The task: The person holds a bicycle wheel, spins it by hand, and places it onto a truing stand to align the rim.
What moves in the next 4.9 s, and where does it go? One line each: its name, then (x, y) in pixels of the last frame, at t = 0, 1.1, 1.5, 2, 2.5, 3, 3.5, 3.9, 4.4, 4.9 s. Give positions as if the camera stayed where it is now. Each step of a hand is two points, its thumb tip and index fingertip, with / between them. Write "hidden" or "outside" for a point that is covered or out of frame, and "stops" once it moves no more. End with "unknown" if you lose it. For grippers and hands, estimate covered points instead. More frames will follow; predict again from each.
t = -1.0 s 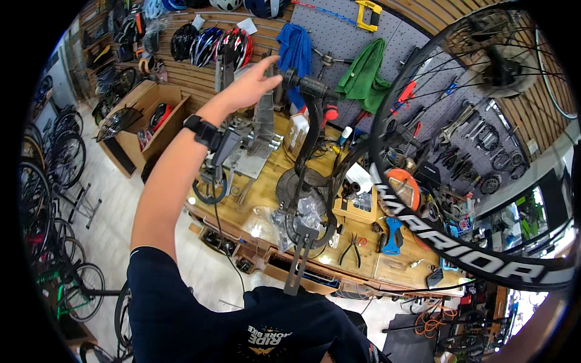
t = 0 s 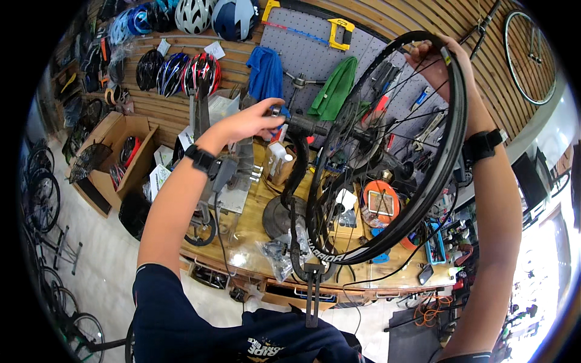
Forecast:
black bicycle wheel: (386, 148) (382, 157) (379, 157) (376, 150) (374, 151) (369, 150) (374, 155) (411, 173) (404, 171) (406, 173)
left hand: (282, 105)/(283, 111) (279, 98)/(278, 121) (277, 99)/(270, 124) (283, 97)/(269, 126) (281, 96)/(268, 126) (331, 152)/(325, 95) (428, 139)/(411, 107) (421, 142)/(414, 117) (415, 143)/(406, 111) (412, 160)/(403, 121)
right hand: (437, 32)/(431, 43) (424, 39)/(417, 51) (421, 36)/(416, 48) (419, 35)/(413, 48) (417, 37)/(411, 49) (411, 35)/(396, 45) (410, 34)/(388, 44) (403, 169)/(398, 157) (405, 155)/(390, 161) (404, 156)/(389, 177)

